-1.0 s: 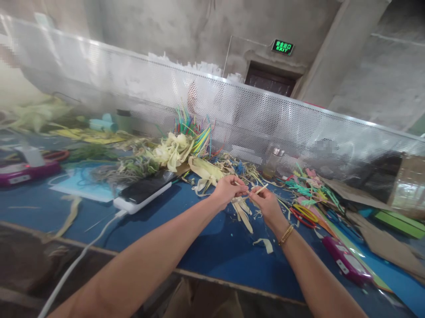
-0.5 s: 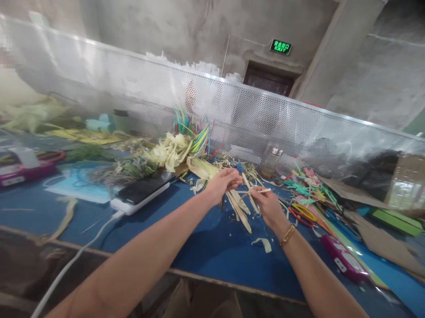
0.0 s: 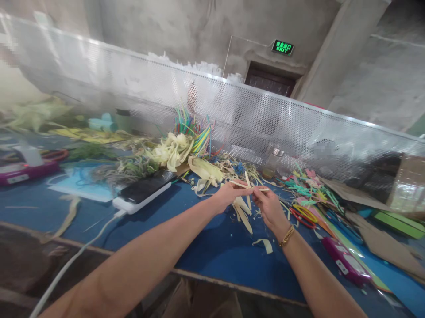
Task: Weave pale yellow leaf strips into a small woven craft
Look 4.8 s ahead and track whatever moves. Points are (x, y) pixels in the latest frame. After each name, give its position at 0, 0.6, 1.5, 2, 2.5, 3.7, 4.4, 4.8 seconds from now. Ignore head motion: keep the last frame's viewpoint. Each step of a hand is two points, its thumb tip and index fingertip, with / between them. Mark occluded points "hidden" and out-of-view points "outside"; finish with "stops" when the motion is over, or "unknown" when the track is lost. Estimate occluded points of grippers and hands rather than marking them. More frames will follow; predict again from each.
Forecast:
left hand: (253, 192)/(249, 189) (251, 193)/(246, 194) (253, 193)/(248, 190) (254, 195)/(250, 201) (253, 200)/(250, 202) (249, 187)/(247, 182) (253, 193)/(248, 193) (248, 197)/(246, 197)
right hand: (255, 189)/(255, 190) (252, 192)/(254, 190) (255, 191)/(257, 189) (251, 194)/(251, 197) (254, 190)/(254, 194) (255, 189)/(254, 191) stops

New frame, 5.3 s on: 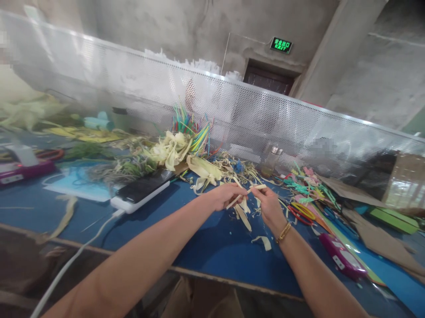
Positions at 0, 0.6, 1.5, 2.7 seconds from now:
left hand: (249, 193)/(246, 195) (248, 184)/(248, 183) (251, 195)/(248, 196) (249, 182)/(248, 187)

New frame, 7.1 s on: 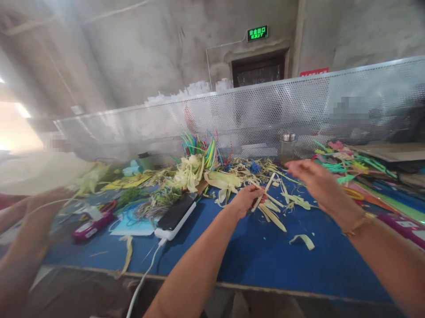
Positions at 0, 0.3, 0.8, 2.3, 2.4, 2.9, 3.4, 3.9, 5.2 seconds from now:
pale yellow leaf-strip weaving: (264, 193) (262, 190) (261, 189) (265, 192) (265, 193) (264, 193) (266, 190) (257, 187) (259, 181)
left hand: (265, 191)/(265, 192) (264, 188)/(262, 191) (265, 190)/(262, 192) (267, 188)/(267, 192) (267, 188)/(267, 192) (267, 193)/(264, 194) (270, 193)/(269, 190) (259, 182)/(258, 186) (258, 179)/(259, 183)

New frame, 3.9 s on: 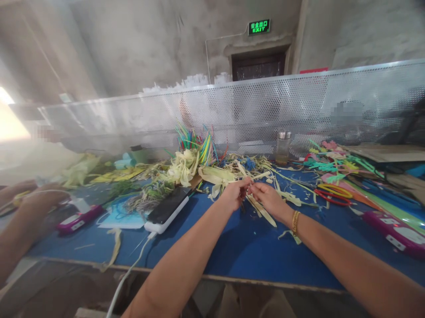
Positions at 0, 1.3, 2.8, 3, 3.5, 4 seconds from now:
left hand: (252, 178)/(250, 182) (251, 175)/(251, 179) (253, 180)/(255, 180) (252, 181)/(255, 179) (252, 179)/(255, 178) (260, 183)/(260, 174)
right hand: (251, 186)/(252, 196) (259, 183)/(261, 173) (260, 184)/(256, 184) (261, 182)/(259, 182) (259, 181)/(263, 181) (259, 180)/(263, 180)

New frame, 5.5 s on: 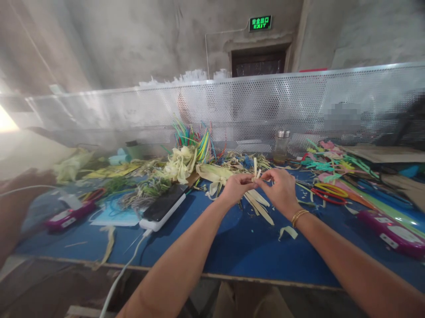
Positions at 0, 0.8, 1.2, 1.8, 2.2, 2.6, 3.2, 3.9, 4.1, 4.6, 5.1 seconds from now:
pale yellow leaf-strip weaving: (256, 178) (255, 176) (248, 174) (252, 180) (257, 179) (257, 179) (258, 178) (249, 177) (251, 178) (254, 180) (256, 183)
left hand: (260, 187)/(259, 179) (259, 181)/(257, 173) (249, 175)/(248, 175) (254, 180)/(253, 177) (258, 185)/(258, 181) (253, 180)/(252, 179) (259, 182)/(257, 178) (250, 175)/(246, 172) (252, 177)/(247, 174) (253, 179)/(251, 178) (251, 182)/(253, 181)
right hand: (258, 179)/(262, 180) (257, 178)/(257, 181) (260, 179)/(258, 177) (256, 183)/(255, 183) (257, 181)/(261, 179) (256, 181)/(257, 184) (259, 178)/(260, 185) (260, 183)/(250, 179) (256, 183)/(252, 182) (256, 181)/(257, 187) (257, 185)/(257, 189)

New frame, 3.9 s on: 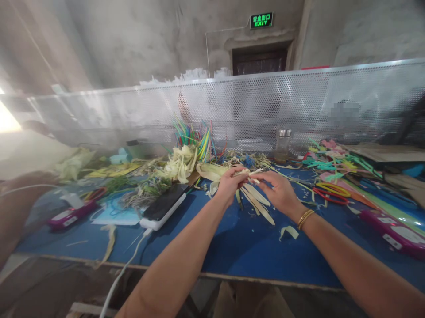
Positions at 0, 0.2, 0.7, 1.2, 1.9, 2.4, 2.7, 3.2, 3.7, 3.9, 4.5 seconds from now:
pale yellow leaf-strip weaving: (250, 177) (252, 177) (255, 179) (257, 183) (258, 179) stops
left hand: (250, 174)/(247, 171) (253, 177)/(247, 174) (254, 178)/(252, 178) (252, 181)/(253, 180) (254, 179)/(254, 180) (252, 177)/(253, 175) (254, 179)/(255, 178) (254, 181)/(253, 178) (256, 180)/(254, 178) (256, 182)/(254, 177) (256, 180)/(254, 172)
right hand: (260, 182)/(250, 178) (257, 182)/(253, 182) (257, 180)/(258, 187) (257, 185)/(258, 188) (257, 181)/(258, 188) (259, 179)/(259, 182) (259, 180)/(261, 184) (259, 180)/(260, 180) (260, 180)/(261, 180) (259, 180)/(259, 182) (263, 175)/(264, 180)

